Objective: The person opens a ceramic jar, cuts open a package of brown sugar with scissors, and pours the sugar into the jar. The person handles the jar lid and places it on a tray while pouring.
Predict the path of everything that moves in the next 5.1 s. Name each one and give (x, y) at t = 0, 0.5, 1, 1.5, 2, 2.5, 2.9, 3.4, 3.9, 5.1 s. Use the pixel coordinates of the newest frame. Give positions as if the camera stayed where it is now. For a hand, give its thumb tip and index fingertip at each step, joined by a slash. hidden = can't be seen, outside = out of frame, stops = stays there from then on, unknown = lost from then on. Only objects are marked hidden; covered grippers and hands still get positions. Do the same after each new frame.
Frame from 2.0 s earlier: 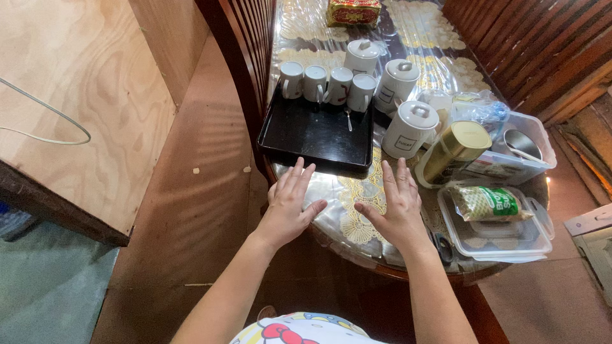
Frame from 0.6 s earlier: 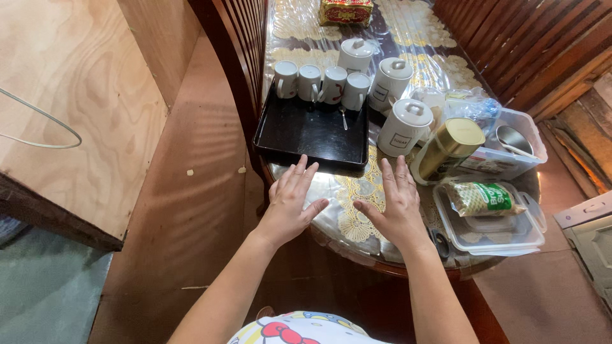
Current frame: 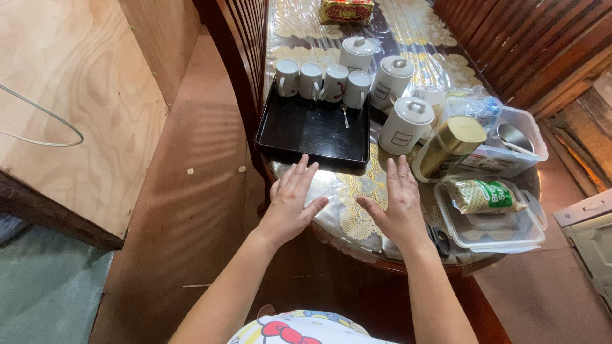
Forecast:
brown sugar bag with green label: (485, 196) (485, 196) (485, 196) (485, 196) (485, 196) (467, 185) (477, 178) (396, 137) (382, 122) (377, 122)
left hand: (328, 200)/(316, 165) (320, 202)/(318, 175) (319, 200)/(328, 193) (342, 182)/(346, 179) (358, 170)/(359, 168) (373, 158)/(375, 157) (379, 154)/(380, 153) (387, 159)/(387, 147) (372, 123)/(373, 122) (363, 122)/(364, 137)
right hand: (356, 200)/(392, 160) (356, 201)/(388, 172) (365, 211)/(392, 188) (396, 208)/(421, 185) (412, 201)/(430, 189) (437, 214)/(439, 188) (470, 193)/(464, 185) (407, 141)/(409, 133) (394, 120)/(390, 113) (386, 126)/(383, 129)

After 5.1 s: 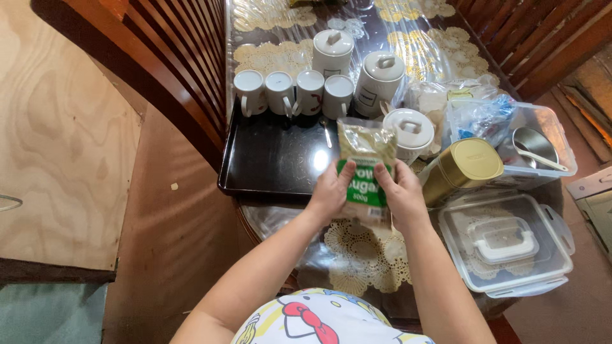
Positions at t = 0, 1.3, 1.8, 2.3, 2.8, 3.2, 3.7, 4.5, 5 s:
brown sugar bag with green label: (366, 174) (379, 174) (382, 182) (420, 185) (444, 193) (435, 190) stops
white ceramic sugar jar: (406, 141) (406, 141) (406, 141) (406, 141) (406, 141) (407, 143) (396, 146) (384, 156) (389, 154)
white ceramic jar lid: (408, 128) (408, 128) (408, 128) (408, 128) (408, 128) (408, 128) (402, 132) (386, 143) (421, 124)
left hand: (350, 163)/(354, 171) (347, 157)/(350, 156) (362, 161)/(366, 161) (390, 177)/(397, 169) (411, 169)/(410, 164) (412, 152)/(397, 122) (399, 161)/(376, 112) (383, 178)/(367, 124) (385, 187)/(367, 129)
right hand: (380, 166)/(376, 162) (396, 172)/(391, 164) (413, 169)/(392, 167) (431, 187)/(440, 187) (462, 191)/(466, 196) (463, 191)/(489, 187) (455, 188)/(483, 174) (384, 143)/(394, 134) (433, 123)/(426, 119)

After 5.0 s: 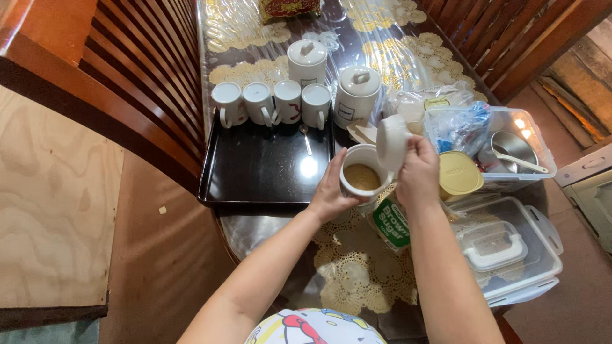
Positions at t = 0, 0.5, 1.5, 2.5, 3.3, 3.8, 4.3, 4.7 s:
brown sugar bag with green label: (394, 218) (394, 218) (394, 218) (394, 218) (410, 230) (386, 248) (352, 232) (351, 217)
white ceramic jar lid: (393, 142) (412, 160) (294, 177) (286, 175) (280, 181) stops
left hand: (368, 204)/(344, 147) (367, 208)/(344, 155) (287, 174)/(293, 178) (276, 168)/(269, 168) (396, 196)/(405, 184) (375, 191)/(379, 188) (345, 183)/(345, 180) (340, 175)/(339, 177)
right hand: (408, 137)/(401, 134) (421, 162)/(419, 149) (330, 201)/(328, 188) (389, 245)/(385, 243) (430, 221)/(448, 204) (418, 209)/(419, 209) (385, 193)/(389, 190) (389, 186)/(389, 188)

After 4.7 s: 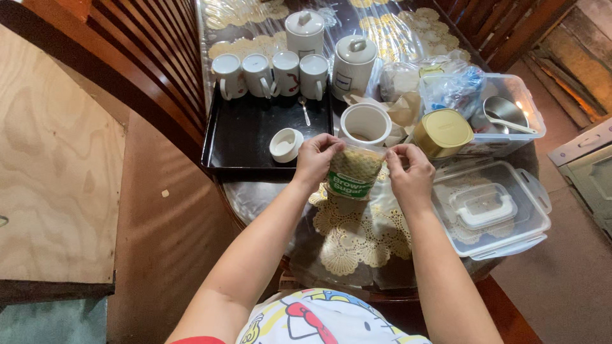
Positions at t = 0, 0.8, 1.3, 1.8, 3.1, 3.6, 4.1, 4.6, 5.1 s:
brown sugar bag with green label: (355, 171) (349, 173) (350, 173) (345, 175) (331, 176) stops
black-handled scissors: hidden hidden (417, 242) (407, 223) (407, 187) (405, 167) (402, 137) (381, 213) (370, 217)
left hand: (342, 144)/(342, 146) (334, 148)/(341, 150) (346, 158)/(347, 149) (339, 151)/(340, 150) (325, 138)/(329, 141) (343, 154)/(342, 147) (344, 144)/(343, 145) stops
right hand: (391, 151)/(391, 153) (375, 158)/(382, 153) (421, 242)/(428, 232) (405, 241)/(423, 225) (411, 217)/(431, 190) (392, 186)/(402, 172) (385, 156)/(390, 148) (379, 230)/(378, 227) (369, 233)/(370, 227)

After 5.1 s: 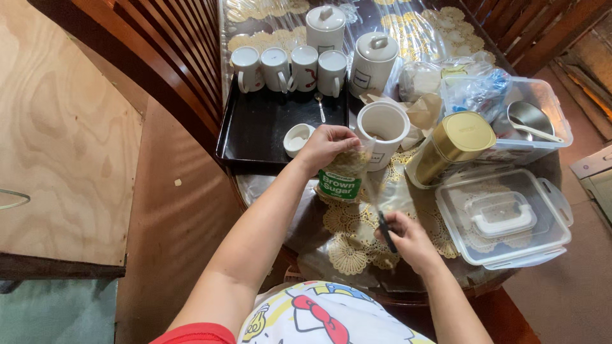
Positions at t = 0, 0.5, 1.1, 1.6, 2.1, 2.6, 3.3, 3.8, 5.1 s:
brown sugar bag with green label: (342, 173) (346, 177) (346, 170) (345, 171) (347, 171) (347, 173) (346, 175) (347, 175) (351, 183)
black-handled scissors: (381, 216) (391, 143) (393, 140) (400, 163) (401, 166) (402, 171) (403, 170) (398, 167) (387, 173)
left hand: (358, 142)/(359, 145) (356, 151)/(359, 145) (345, 169)/(343, 149) (345, 165)/(345, 149) (347, 161)/(348, 151) (346, 165)/(348, 154) (345, 165)/(348, 155) (347, 166)/(350, 156) (349, 167)/(360, 152)
right hand: (378, 232)/(379, 226) (385, 165)/(396, 155) (387, 165)/(398, 149) (406, 202)/(433, 161) (408, 199)/(434, 169) (409, 202)/(433, 176) (413, 199)/(432, 172) (405, 196)/(422, 175) (397, 199)/(413, 182)

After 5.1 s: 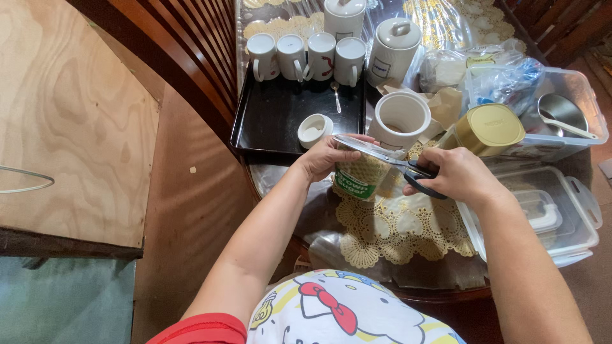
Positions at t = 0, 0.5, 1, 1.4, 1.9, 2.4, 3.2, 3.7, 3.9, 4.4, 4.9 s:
brown sugar bag with green label: (361, 173) (360, 173) (362, 174) (369, 175) (382, 185) (378, 193) (374, 192) (374, 190) (376, 190) stops
black-handled scissors: (399, 163) (396, 171) (420, 187) (480, 207) (497, 178) (453, 204) (446, 209) (475, 211) stops
clear plastic strip: hidden hidden hidden hidden (419, 176) (415, 194) (415, 188) (411, 185) (421, 158) hidden hidden
left hand: (359, 157)/(371, 142) (359, 158)/(372, 148) (363, 156)/(372, 149) (374, 155)/(382, 153) (389, 165)/(399, 162) (376, 178)/(386, 172) (370, 182)/(384, 176) (373, 185)/(386, 177) (376, 183)/(387, 177) stops
right hand: (408, 191)/(426, 173) (407, 195)/(419, 181) (425, 209)/(430, 202) (459, 237)/(462, 221) (422, 184)/(440, 176) (426, 217)/(445, 213) (434, 233)/(447, 224) (422, 204)/(415, 187) (397, 178)/(394, 177) (448, 203)/(449, 201) (445, 195)/(447, 186)

